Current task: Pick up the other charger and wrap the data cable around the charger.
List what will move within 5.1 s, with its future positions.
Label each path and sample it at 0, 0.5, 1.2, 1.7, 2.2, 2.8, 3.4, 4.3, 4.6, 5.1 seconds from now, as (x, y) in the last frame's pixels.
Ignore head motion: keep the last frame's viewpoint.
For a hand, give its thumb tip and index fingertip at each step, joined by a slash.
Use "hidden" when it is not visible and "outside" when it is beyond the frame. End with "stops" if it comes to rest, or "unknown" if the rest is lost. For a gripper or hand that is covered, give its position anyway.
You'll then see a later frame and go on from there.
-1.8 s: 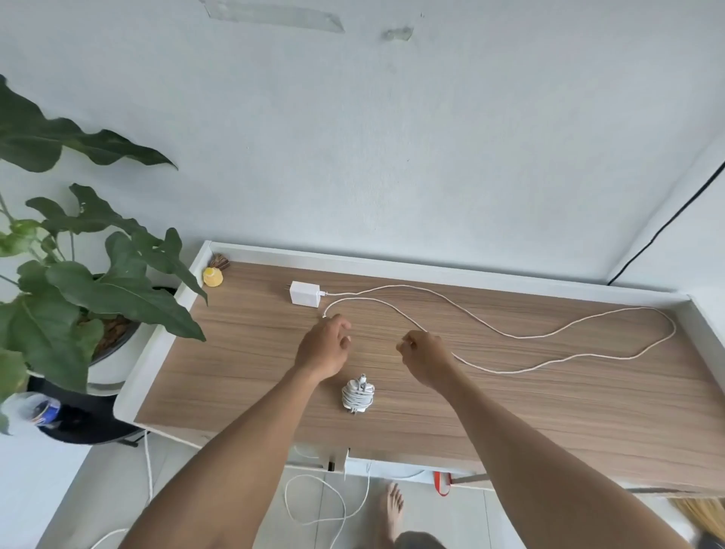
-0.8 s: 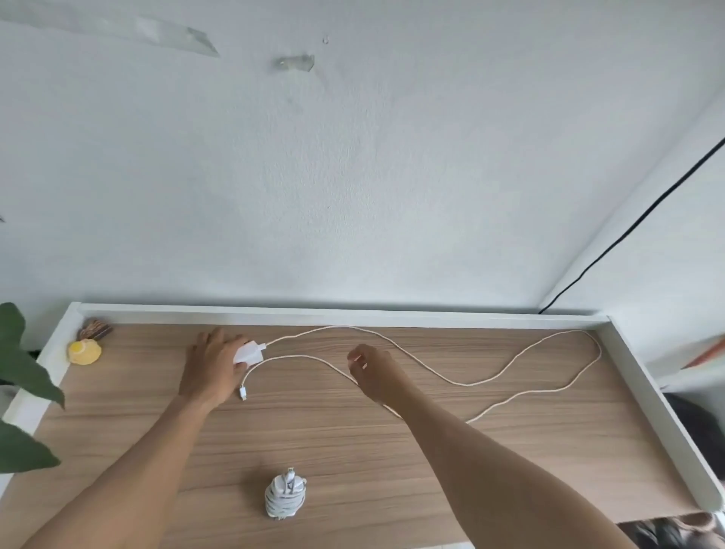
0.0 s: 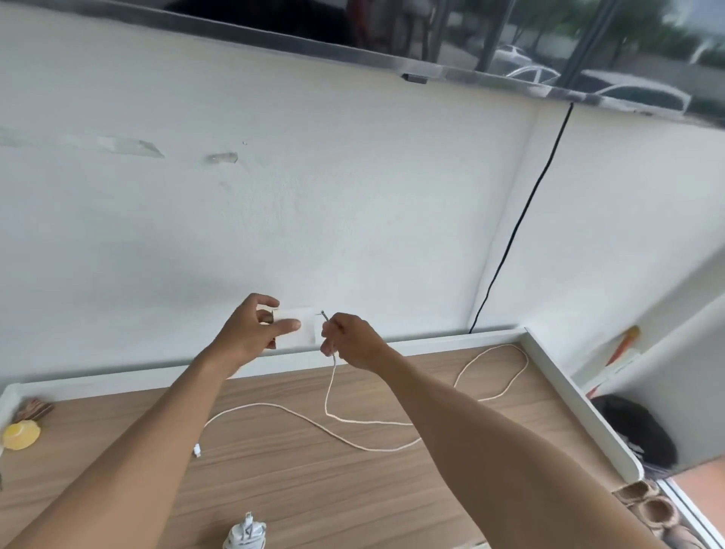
white rectangular charger with cable: (294, 328) (336, 303) (467, 301) (558, 395) (531, 345) (500, 313) (558, 350) (511, 353) (503, 326) (512, 320)
left hand: (297, 323)/(281, 307) (334, 288)/(331, 286) (489, 293)/(488, 295) (614, 391)/(598, 383) (576, 337)/(542, 344) (534, 301)/(514, 323) (609, 348)/(608, 362) (556, 351)/(522, 348) (535, 316)/(516, 352) (539, 315)/(530, 340)
right hand: (328, 330)/(325, 342) (392, 332)/(390, 356) (489, 365)/(504, 401) (634, 353)/(650, 372) (664, 329)/(629, 337) (589, 388)/(583, 410) (596, 351)/(617, 382) (648, 362)/(641, 381) (618, 384)/(610, 403) (600, 402)/(601, 430)

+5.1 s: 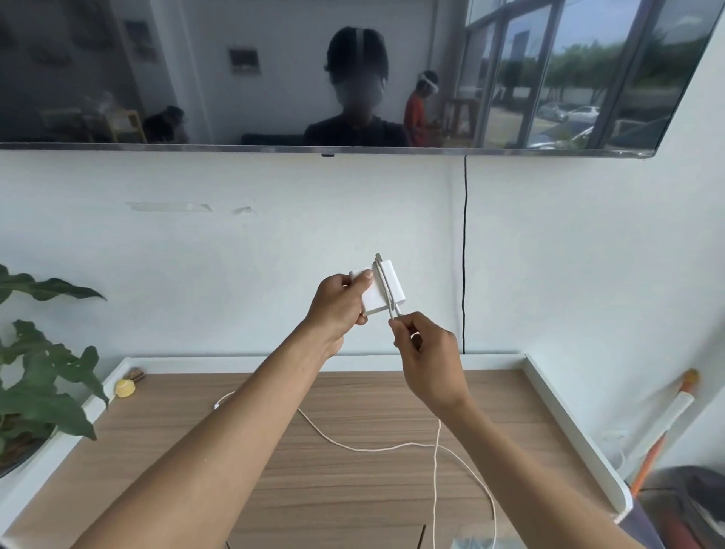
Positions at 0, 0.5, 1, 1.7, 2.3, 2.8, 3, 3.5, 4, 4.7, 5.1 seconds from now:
white rectangular charger with cable: (379, 288) (406, 323) (390, 336) (381, 303) (395, 314) (385, 330) (380, 319) (387, 299) (407, 322) (389, 347) (379, 298)
left hand: (368, 272)/(370, 291) (404, 299)/(407, 312) (394, 320)/(384, 322) (370, 287)/(371, 305) (394, 293)/(398, 307) (389, 315)/(383, 313) (383, 300)/(370, 302) (382, 280)/(377, 297) (403, 301)/(411, 311) (396, 331)/(385, 327) (380, 280)/(368, 291)
right hand: (397, 322)/(395, 338) (423, 340)/(420, 355) (413, 302)/(412, 315) (395, 342)/(393, 361) (415, 319)/(413, 336) (406, 292)/(406, 306) (405, 290)/(406, 303) (398, 343)/(396, 359) (418, 348)/(415, 362) (413, 310)/(417, 326) (407, 300)/(406, 318)

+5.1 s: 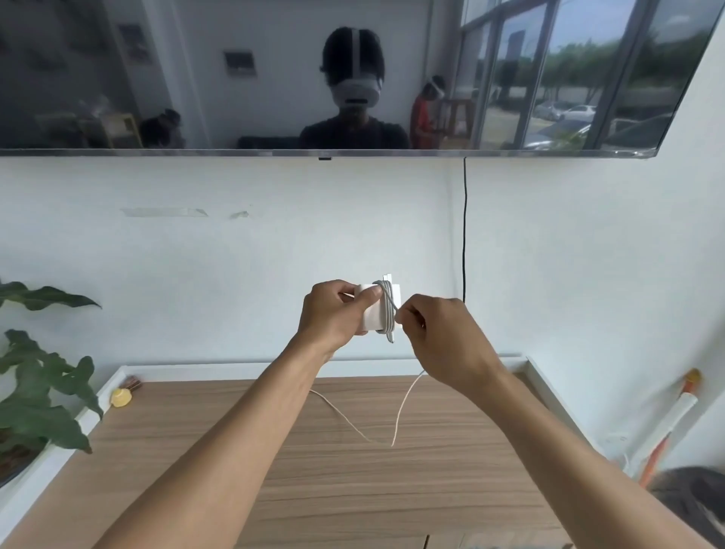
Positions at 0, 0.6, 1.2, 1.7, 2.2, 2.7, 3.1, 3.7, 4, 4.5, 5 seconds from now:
white rectangular charger with cable: (379, 307) (400, 266) (391, 349) (374, 319) (392, 294) (413, 355) (393, 363) (393, 331) (413, 333) (415, 316) (395, 398)
left hand: (380, 288)/(368, 300) (384, 247)/(390, 264) (400, 331)/(400, 323) (377, 299)/(365, 302) (378, 274)/(382, 294) (416, 327)/(415, 335) (401, 342)/(386, 344) (383, 305)/(385, 324) (398, 309)/(401, 327) (398, 296)/(403, 306) (408, 374)/(397, 376)
right hand: (409, 309)/(407, 327) (408, 318)/(395, 331) (404, 306)/(398, 319) (399, 296)/(410, 319) (399, 353)/(387, 361) (432, 345)/(423, 358) (418, 323)/(418, 341) (402, 384)/(395, 399) (409, 386)/(396, 391) (423, 378)/(408, 385) (420, 348)/(415, 364)

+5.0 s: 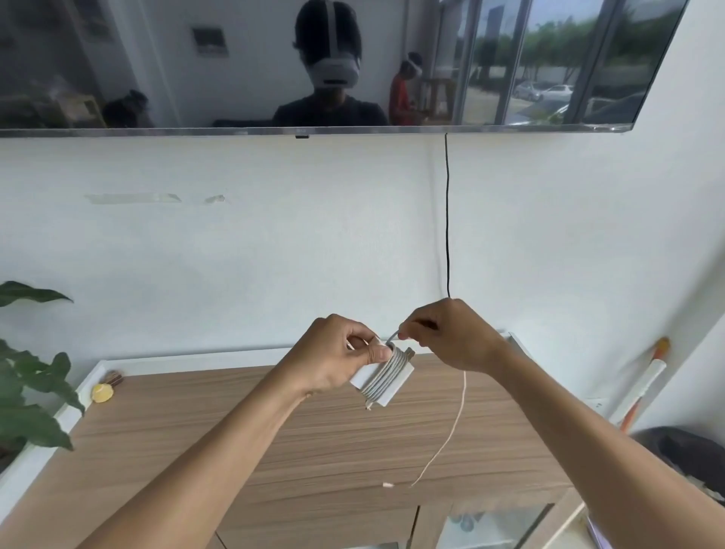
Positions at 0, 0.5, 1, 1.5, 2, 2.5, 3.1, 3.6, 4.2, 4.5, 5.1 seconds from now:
white rectangular charger with cable: (383, 375) (350, 335) (368, 317) (393, 349) (363, 365) (368, 336) (389, 397) (367, 376) (379, 354) (379, 341) (376, 329)
left hand: (395, 350)/(384, 353) (351, 311)/(345, 320) (355, 294)/(360, 307) (386, 318)/(386, 322) (363, 338)/(356, 346) (352, 315)/(363, 326) (389, 367)/(386, 368) (363, 350)/(357, 359) (362, 338)/(366, 313) (362, 331)/(370, 319) (356, 316)/(365, 303)
right hand: (406, 325)/(402, 341) (365, 333)/(379, 357) (370, 365)/(368, 382) (418, 356)/(412, 366) (386, 330)/(391, 350) (368, 397)/(366, 413) (408, 361)/(398, 372) (386, 348)/(388, 371) (399, 357)/(391, 354) (405, 336)/(395, 336) (401, 304)/(391, 307)

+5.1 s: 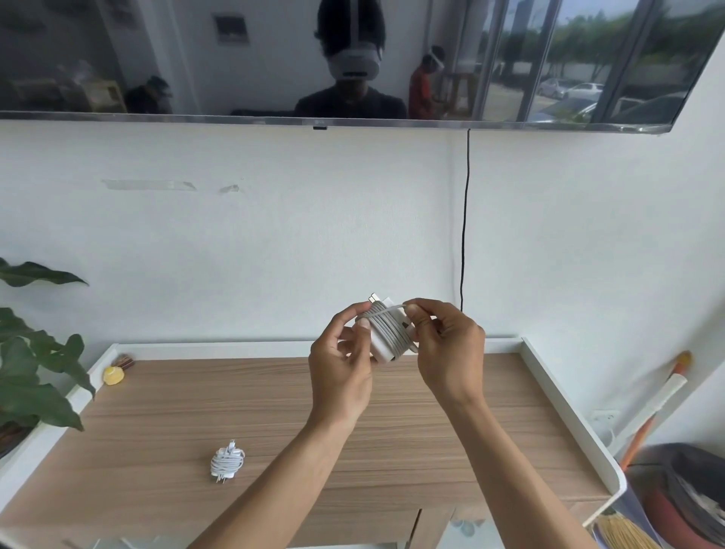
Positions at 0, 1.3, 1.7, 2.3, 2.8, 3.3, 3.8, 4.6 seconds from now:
white rectangular charger with cable: (386, 331) (366, 335) (353, 336) (368, 347) (383, 383) (323, 428) (311, 380) (304, 352)
left hand: (367, 316)/(377, 303) (349, 327)/(357, 313) (340, 330)/(348, 318) (350, 338)/(333, 323) (364, 371)/(364, 372) (300, 420)/(302, 420) (295, 383)/(292, 382) (291, 353)/(287, 353)
right hand: (414, 306)/(403, 309) (358, 357)/(380, 324) (356, 348)/(368, 329) (391, 332)/(392, 321) (397, 373)/(386, 374) (340, 417)/(334, 405) (305, 404)/(319, 373) (297, 365)/(312, 358)

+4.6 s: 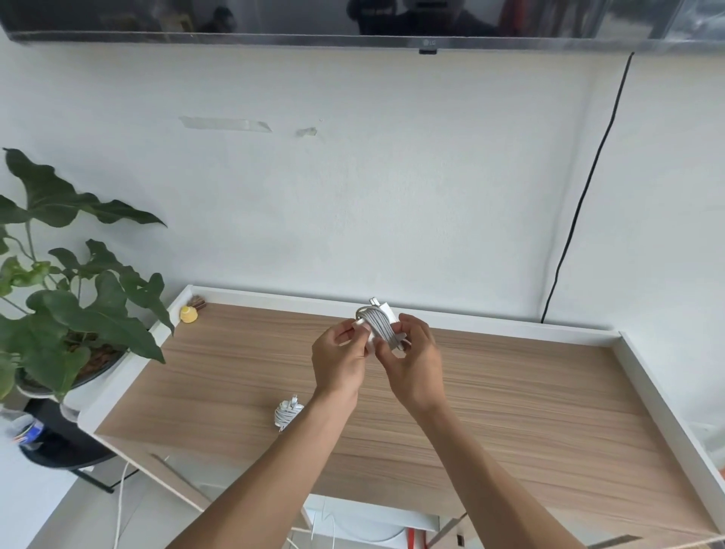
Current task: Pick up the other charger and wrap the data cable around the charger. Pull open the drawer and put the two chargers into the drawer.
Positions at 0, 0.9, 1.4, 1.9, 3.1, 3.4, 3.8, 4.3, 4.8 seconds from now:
white rectangular charger with cable: (381, 326) (348, 362) (341, 413) (340, 429) stops
left hand: (367, 325)/(362, 324) (332, 355)/(334, 357) (326, 403)/(323, 403) (325, 425)/(328, 416) (316, 458)/(322, 460) (351, 499)/(352, 501) (335, 529)/(339, 529) (319, 501)/(329, 508) (307, 489)/(336, 496)
right hand: (374, 340)/(389, 333) (358, 354)/(356, 353) (352, 415)/(344, 407) (349, 439)/(343, 423) (374, 473)/(369, 467) (390, 512)/(378, 511) (390, 533)/(380, 533) (367, 495)/(372, 464) (381, 495)/(375, 462)

